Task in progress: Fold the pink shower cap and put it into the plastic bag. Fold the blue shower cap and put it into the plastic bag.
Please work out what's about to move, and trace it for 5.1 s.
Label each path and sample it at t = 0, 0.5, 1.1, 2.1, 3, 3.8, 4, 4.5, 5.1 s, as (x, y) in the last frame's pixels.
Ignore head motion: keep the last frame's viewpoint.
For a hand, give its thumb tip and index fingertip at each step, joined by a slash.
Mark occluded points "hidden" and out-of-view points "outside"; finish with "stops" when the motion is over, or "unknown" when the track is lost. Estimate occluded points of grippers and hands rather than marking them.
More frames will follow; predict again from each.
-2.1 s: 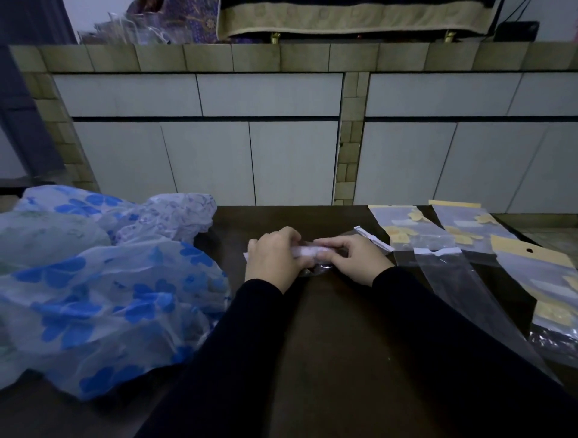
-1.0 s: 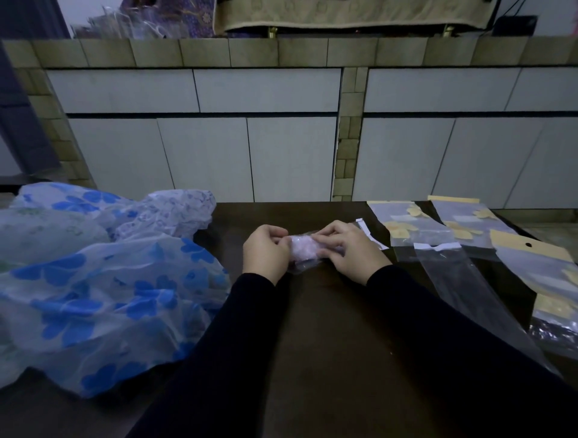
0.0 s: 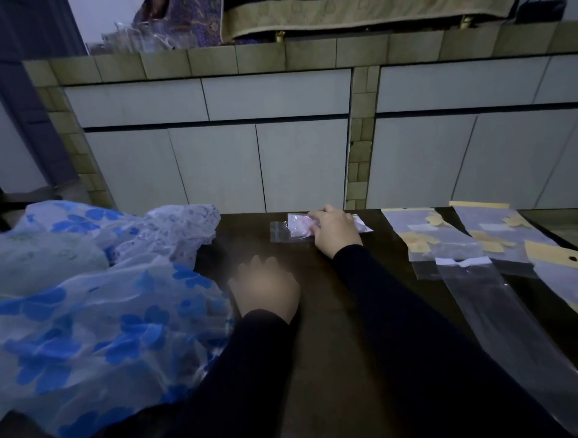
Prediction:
blue floral shower cap: (108, 343) (108, 343) (108, 343) (262, 281) (305, 250) (290, 271) (290, 275) (281, 274) (272, 277)
left hand: (282, 267)/(275, 263) (285, 264)/(277, 258) (269, 260)/(263, 261) (275, 195)/(252, 172) (259, 231)/(268, 227) (253, 223)/(275, 201) (283, 232)/(297, 217) (256, 231)/(254, 224) (212, 202)/(209, 242)
right hand: (314, 222)/(311, 213) (304, 214)/(303, 201) (272, 268)/(268, 264) (290, 231)/(287, 229) (340, 218)/(333, 225) (314, 214)/(321, 228) (303, 229)/(308, 207) (322, 251)/(314, 227) (323, 222)/(317, 223)

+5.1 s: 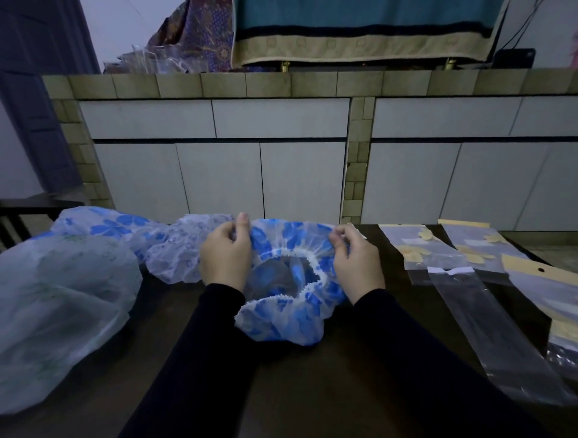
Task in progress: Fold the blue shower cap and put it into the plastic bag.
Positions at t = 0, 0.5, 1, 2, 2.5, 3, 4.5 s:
blue floral shower cap: (289, 280) (305, 288) (299, 280) (311, 297) (310, 288) (306, 289) (310, 294)
left hand: (241, 213)/(238, 247) (298, 240)/(285, 248) (269, 229)/(262, 227) (271, 242)/(281, 239) (284, 249)/(274, 242) (281, 235)/(267, 257) (274, 263)/(262, 270)
right hand: (334, 233)/(328, 234) (315, 237)/(315, 236) (331, 245)/(329, 222) (318, 242)/(309, 201) (332, 228)/(331, 211) (346, 233)/(338, 224) (342, 242)/(355, 250)

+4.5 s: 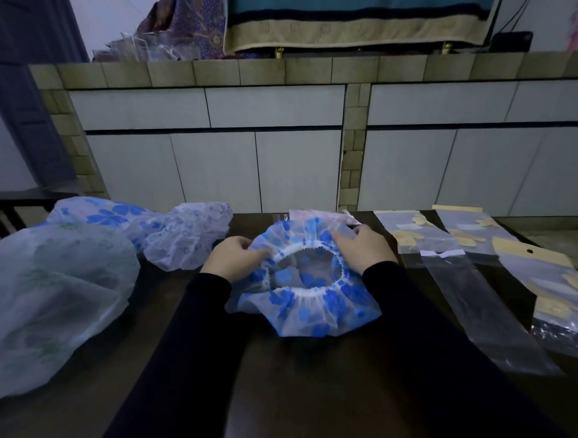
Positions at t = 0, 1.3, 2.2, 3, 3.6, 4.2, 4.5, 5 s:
blue floral shower cap: (305, 278) (311, 275) (304, 288) (309, 286) (309, 285) (308, 287) (308, 286) (308, 291)
left hand: (270, 249)/(258, 257) (256, 222)/(248, 233) (309, 304)/(277, 262) (331, 317)/(298, 263) (270, 223)/(270, 227) (277, 234)/(272, 241) (273, 230)/(269, 244) (274, 233)/(280, 223)
right hand: (337, 227)/(349, 235) (334, 215)/(331, 224) (309, 286)/(325, 260) (316, 277)/(321, 257) (307, 217)/(308, 206) (303, 225)/(304, 226) (315, 221)/(321, 223) (299, 240)/(299, 237)

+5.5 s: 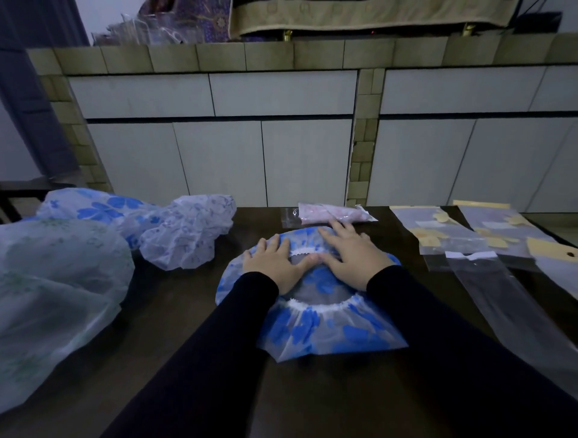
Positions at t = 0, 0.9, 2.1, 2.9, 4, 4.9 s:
blue floral shower cap: (314, 291) (311, 293) (313, 295) (300, 272) (312, 267) (322, 264)
left hand: (315, 255)/(288, 241) (314, 264)/(292, 240) (303, 331)/(297, 283) (286, 343)/(288, 295) (268, 244)/(255, 249) (319, 245)/(321, 236)
right hand: (318, 250)/(317, 224) (312, 273)/(315, 253) (345, 364)/(330, 285) (365, 285)/(372, 297) (355, 246)/(363, 242) (338, 236)/(347, 234)

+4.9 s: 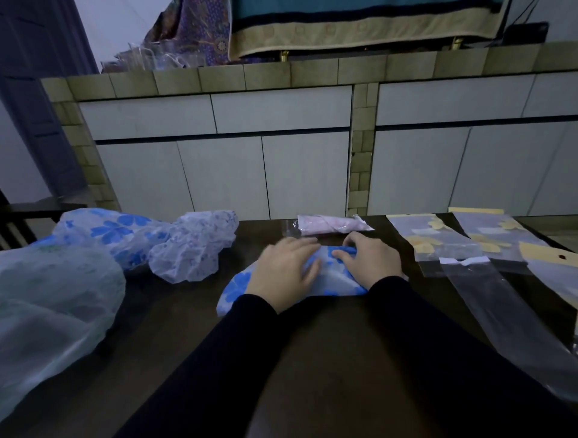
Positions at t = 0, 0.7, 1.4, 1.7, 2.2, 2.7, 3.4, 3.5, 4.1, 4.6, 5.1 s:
blue floral shower cap: (321, 274) (310, 276) (313, 302) (307, 305) (292, 305) (291, 298) (282, 284) stops
left hand: (317, 255)/(319, 247) (300, 276)/(289, 251) (331, 310)/(320, 281) (315, 339)/(314, 288) (289, 301)/(278, 305) (297, 345)/(295, 332) (296, 323)/(297, 324) (302, 330)/(299, 323) (301, 332)/(290, 338) (307, 347)/(301, 336) (292, 332)/(286, 336)
right hand: (335, 246)/(345, 244) (329, 263)/(324, 247) (326, 267)/(323, 266) (313, 276)/(324, 258) (283, 304)/(286, 302) (313, 340)/(316, 332) (319, 337)/(319, 323) (317, 320)/(322, 311) (311, 313)/(323, 324) (310, 323)/(312, 321) (315, 330)/(318, 322)

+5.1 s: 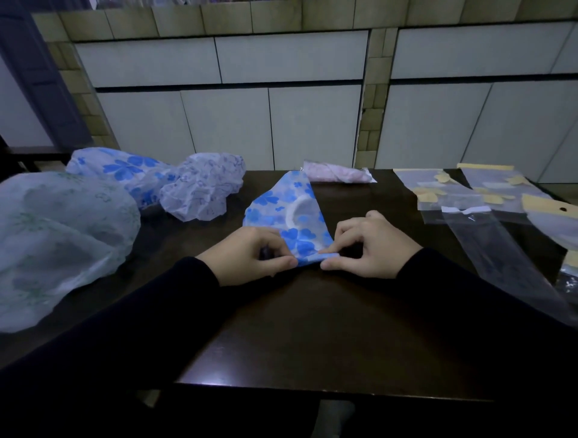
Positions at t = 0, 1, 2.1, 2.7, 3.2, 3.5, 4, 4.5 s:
blue floral shower cap: (289, 219) (291, 218) (292, 212) (291, 211) (291, 206) stops
left hand: (296, 262)/(290, 266) (288, 266)/(293, 247) (273, 237)/(276, 241) (281, 244)/(277, 244) (276, 219)/(271, 225) (275, 219)/(277, 221) (280, 230)/(278, 224) (276, 220)/(269, 227)
right hand: (318, 260)/(320, 256) (315, 257)/(310, 243) (312, 224)/(315, 220) (311, 235)/(310, 227) (311, 216)/(319, 220) (311, 214)/(316, 211) (307, 224)/(308, 215) (314, 211)/(314, 219)

